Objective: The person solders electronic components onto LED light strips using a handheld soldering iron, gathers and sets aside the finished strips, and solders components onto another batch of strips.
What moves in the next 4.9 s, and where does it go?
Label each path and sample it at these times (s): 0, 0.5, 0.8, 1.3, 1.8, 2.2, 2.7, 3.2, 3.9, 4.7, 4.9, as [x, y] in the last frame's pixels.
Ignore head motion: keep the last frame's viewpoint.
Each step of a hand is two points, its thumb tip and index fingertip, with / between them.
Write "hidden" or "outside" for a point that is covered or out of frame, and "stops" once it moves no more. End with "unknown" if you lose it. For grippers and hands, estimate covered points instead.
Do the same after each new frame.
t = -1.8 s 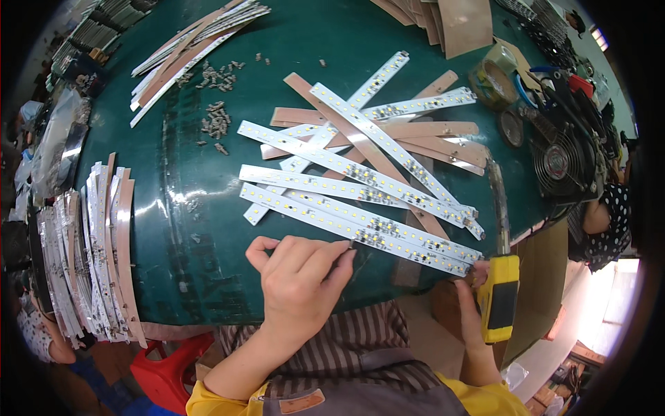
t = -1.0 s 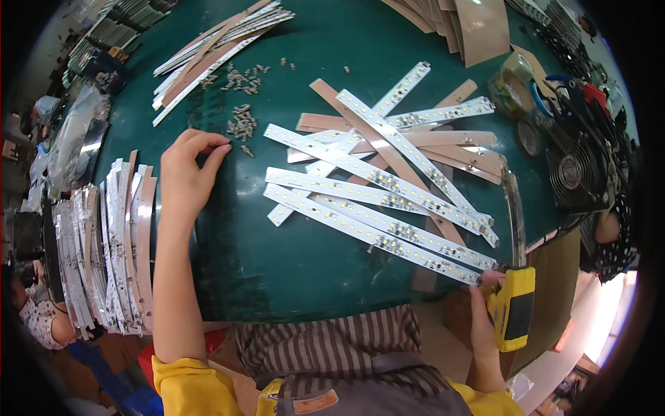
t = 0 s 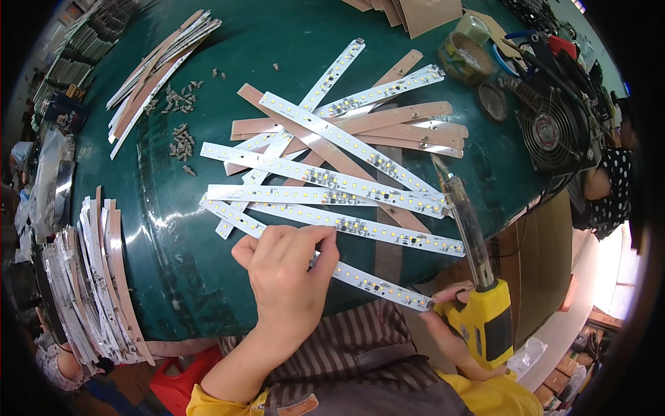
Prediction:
yellow soldering iron: [484, 297] [482, 290] [515, 243] [507, 254] [501, 255] [502, 255] [455, 302] [441, 299] [458, 298] [492, 266] [494, 269]
small capacitor: [336, 230] [335, 232] [336, 233] [339, 233] [331, 232] [333, 232] [333, 235] [333, 238] [334, 238] [333, 241] [328, 246]
right hand: [417, 316]/[438, 300] [416, 325]/[440, 299] [450, 281]/[473, 248] [447, 283]/[464, 263] [443, 289]/[465, 263] [444, 292]/[467, 262] [441, 327]/[442, 318] [428, 329]/[433, 311] [436, 332]/[441, 310] [440, 288]/[458, 271] [439, 296]/[453, 281]

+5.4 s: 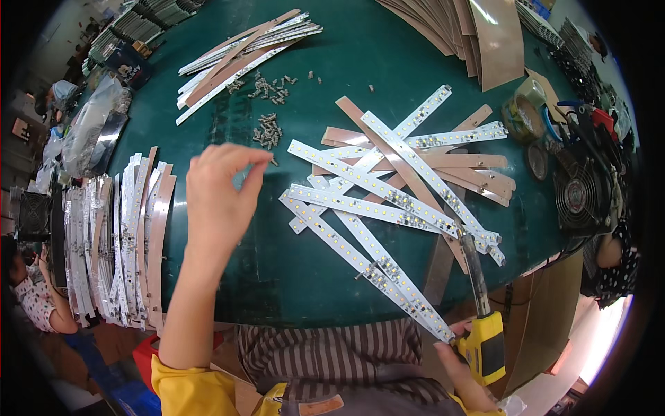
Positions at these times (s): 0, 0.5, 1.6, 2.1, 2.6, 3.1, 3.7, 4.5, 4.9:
yellow soldering iron: [484, 324] [498, 317] [540, 252] [544, 250] [526, 239] [508, 233] [499, 232] [510, 261] [509, 269]
white LED strip: [378, 255] [378, 253] [388, 268] stops
white LED strip: [393, 215] [393, 215] [393, 215] [393, 215] [393, 215] [393, 215] [393, 215] [396, 228] [399, 230]
white LED strip: [390, 193] [390, 193] [390, 193] [390, 193] [390, 193] [390, 193] [390, 203] [393, 213] [392, 214]
small capacitor: hidden hidden hidden hidden [259, 157] [367, 239] [389, 228] [390, 236] [392, 235]
left hand: [263, 167]/[263, 159] [263, 164]/[265, 159] [259, 164]/[259, 157] [259, 159]/[260, 157] [251, 164]/[253, 159] [354, 248]/[355, 233] [381, 239]/[382, 227] [378, 244]/[384, 233] [379, 243]/[387, 233]
right hand: [434, 349]/[465, 324] [446, 349]/[477, 321] [484, 294]/[515, 266] [492, 292]/[523, 263] [491, 271]/[518, 250] [492, 264]/[512, 244] [487, 265]/[508, 245] [483, 286]/[506, 267] [480, 295]/[504, 275]

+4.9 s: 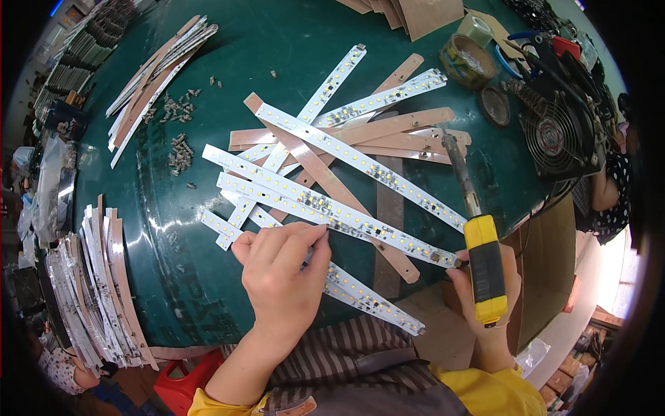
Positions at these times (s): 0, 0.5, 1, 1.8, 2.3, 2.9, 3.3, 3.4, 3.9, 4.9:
yellow soldering iron: [481, 237] [478, 245] [475, 249] [467, 277] [445, 281] [470, 278] [498, 247] [486, 248] [435, 275] [512, 230]
white LED strip: [332, 222] [332, 223] [333, 223] [329, 218] [329, 218] [329, 218] [329, 218] [329, 218] [331, 220] [311, 252]
white LED strip with copper back: [331, 185] [331, 185] [331, 185] [331, 185] [331, 185] [331, 185] [331, 185] [331, 185] [328, 183] [363, 186]
left hand: [317, 239]/[319, 229] [319, 241]/[323, 230] [320, 241]/[323, 230] [322, 240]/[319, 234] [323, 240]/[320, 237] [324, 238]/[321, 234] [325, 238]/[321, 233] [325, 239]/[321, 233] [297, 232]/[313, 213] [289, 270]/[298, 252]
right hand: [452, 271]/[476, 245] [450, 279]/[474, 251] [446, 282]/[472, 253] [450, 320]/[453, 299] [440, 321]/[441, 302] [449, 317]/[450, 297] [430, 298]/[462, 265] [421, 297]/[461, 263] [410, 293]/[439, 270] [468, 277]/[475, 267]

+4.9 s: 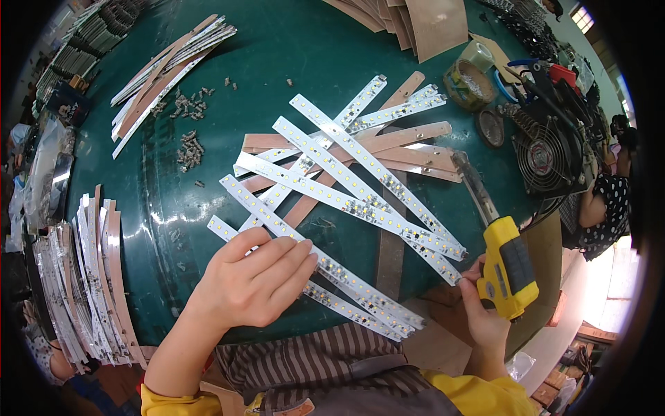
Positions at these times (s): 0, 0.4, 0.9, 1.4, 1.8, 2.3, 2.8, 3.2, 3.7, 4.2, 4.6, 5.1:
yellow soldering iron: [502, 241] [500, 239] [471, 226] [468, 245] [475, 275] [462, 291] [456, 296] [453, 293] [446, 301] [443, 300] [449, 290] [464, 292]
white LED strip: [318, 256] [310, 264] [341, 286] stops
white LED strip: [348, 205] [348, 205] [342, 208] [346, 210] [347, 223] [345, 232] [342, 233] [344, 231] [340, 224] [340, 224] [340, 224] [347, 227]
small capacitor: [199, 184] [199, 184] [207, 182] [233, 200] [348, 235] stops
left hand: [295, 273]/[306, 255] [281, 275]/[296, 268] [196, 191]/[197, 181] [224, 209]/[224, 197] [338, 245]/[341, 235] [332, 245]/[335, 239] stops
right hand: [460, 284]/[467, 275] [459, 273]/[483, 259] [451, 258]/[471, 239] [448, 271]/[469, 249] [444, 292]/[464, 273] [430, 311]/[446, 292] [425, 315]/[442, 296] [426, 313]/[444, 296] [432, 331]/[435, 313] [431, 326]/[436, 311] [439, 323]/[443, 299] [447, 327]/[451, 296]

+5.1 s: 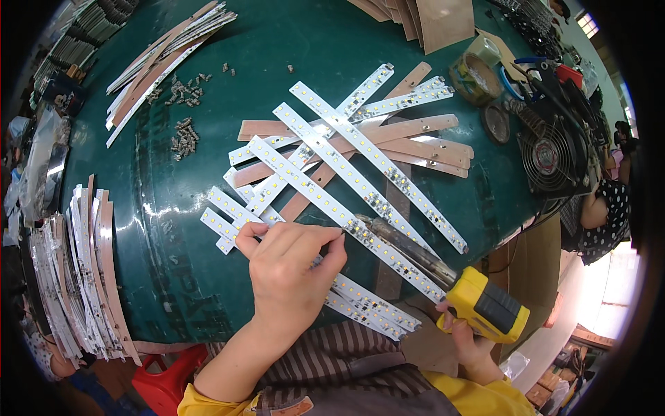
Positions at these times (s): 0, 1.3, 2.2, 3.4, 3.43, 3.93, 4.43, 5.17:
yellow soldering iron: [465, 291] [475, 283] [482, 285] [477, 281] [474, 284] [455, 283] [455, 279] [478, 259]
white LED strip: [347, 220] [335, 231] [358, 259] stops
small capacitor: hidden [182, 158] [365, 200] stops
left hand: [332, 239]/[332, 237] [180, 163]/[174, 161] [354, 214]/[358, 202] [348, 218]/[357, 202] [349, 217]/[357, 202] [352, 212]/[352, 206] [352, 213]/[353, 206] [357, 212]/[358, 205]
right hand: [448, 327]/[452, 295] [428, 312]/[441, 295] [424, 321]/[444, 299] [448, 311]/[454, 294] [449, 311]/[455, 294] [443, 308]/[446, 294] [437, 311]/[440, 298] [438, 288]/[465, 267]

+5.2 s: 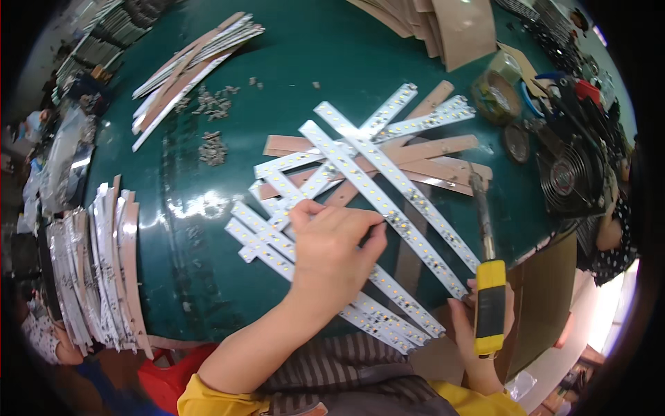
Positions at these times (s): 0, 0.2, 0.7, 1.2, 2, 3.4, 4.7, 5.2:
yellow soldering iron: [490, 279] [509, 272] [499, 289] [493, 292] [497, 254] [469, 299] [473, 296] [474, 295]
white LED strip with copper back: [390, 210] [387, 204] [357, 249] [359, 249] [378, 259] stops
white LED strip: [405, 186] [405, 186] [405, 186] [405, 186] [399, 194] [385, 214] [383, 208] [383, 208]
small capacitor: hidden hidden hidden [230, 145] [260, 139] [385, 221] [383, 222] hidden
left hand: [377, 228]/[377, 222] [368, 239]/[367, 220] [207, 148]/[204, 137] [225, 151]/[224, 145] [252, 151]/[253, 140] [374, 231]/[381, 222] [374, 232]/[374, 227] unknown
right hand: [450, 305]/[477, 286] [456, 306]/[478, 284] [447, 326]/[476, 294] [439, 331]/[468, 298] [467, 279]/[493, 259] [439, 313]/[473, 293] [455, 323]/[463, 309] [458, 323]/[464, 305]

